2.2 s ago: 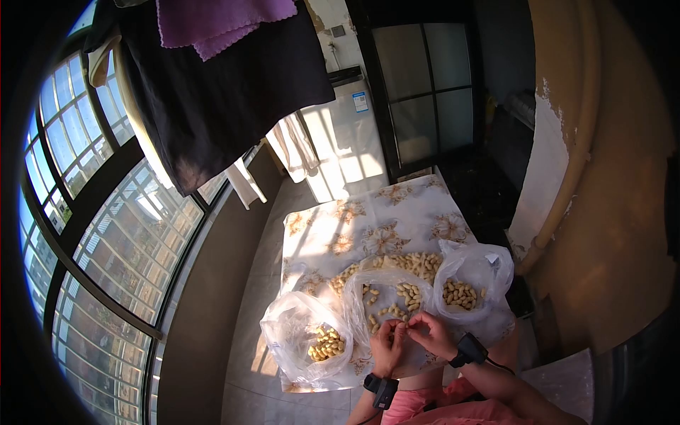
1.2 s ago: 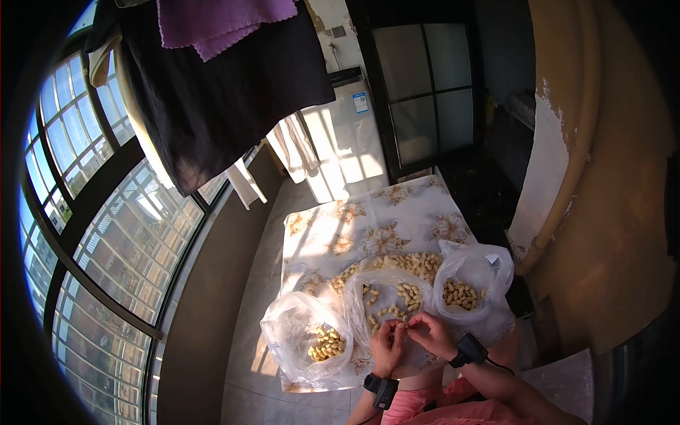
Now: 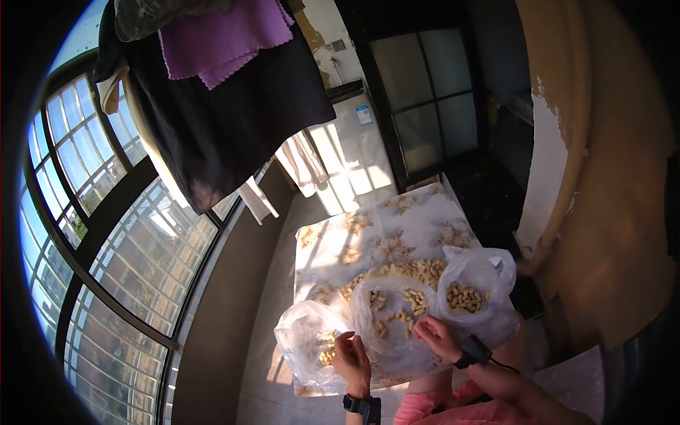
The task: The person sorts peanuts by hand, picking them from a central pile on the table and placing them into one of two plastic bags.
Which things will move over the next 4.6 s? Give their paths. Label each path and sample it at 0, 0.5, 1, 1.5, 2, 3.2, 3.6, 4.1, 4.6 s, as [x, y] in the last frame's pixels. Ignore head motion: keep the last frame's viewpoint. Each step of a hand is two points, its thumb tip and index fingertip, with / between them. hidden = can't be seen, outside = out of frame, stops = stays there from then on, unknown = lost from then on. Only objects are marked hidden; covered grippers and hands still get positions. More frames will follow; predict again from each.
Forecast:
left hand: [357, 336]/[352, 335] [409, 318]/[403, 311] [412, 322]/[406, 314] [413, 322]/[408, 315] [415, 322]/[412, 319] [412, 321]/[408, 319] stops

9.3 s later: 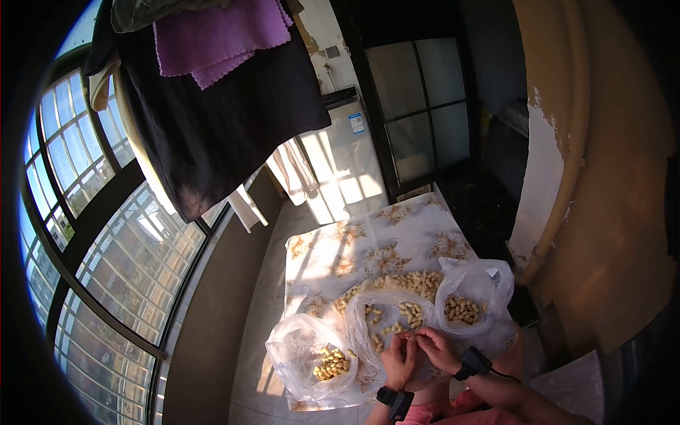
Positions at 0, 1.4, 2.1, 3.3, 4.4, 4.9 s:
peanut in shell: [414, 336] [412, 336] [411, 337] [410, 338] [416, 349] [457, 322]
left hand: [412, 338]/[409, 335] [410, 337]/[406, 334] [409, 336]/[407, 335] [406, 336]/[406, 338] [406, 342]/[411, 344] [464, 320]/[458, 317]
right hand: [418, 339]/[413, 338] [415, 342]/[413, 339] [413, 344]/[415, 340] [417, 339]/[414, 340] [420, 334]/[413, 340] [453, 370]/[447, 375]

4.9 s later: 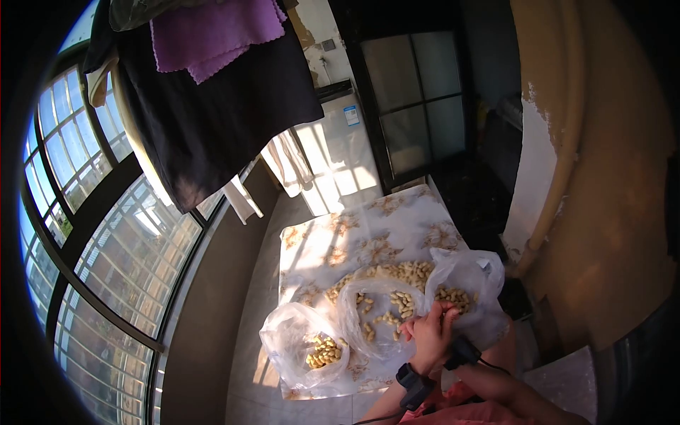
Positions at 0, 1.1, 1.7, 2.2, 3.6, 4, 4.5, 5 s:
left hand: [453, 310]/[447, 307] [464, 304]/[457, 301] [462, 308]/[457, 294] [461, 314]/[455, 302] [399, 332]/[399, 331] [394, 330]/[392, 324] [397, 331]/[394, 328] [400, 331]/[399, 333]
right hand: [441, 359]/[436, 364] [452, 367]/[444, 378] [456, 363]/[445, 375] [455, 371]/[448, 374] [403, 335]/[401, 329] [402, 334]/[401, 327] [405, 329]/[403, 328] [407, 328]/[405, 328]

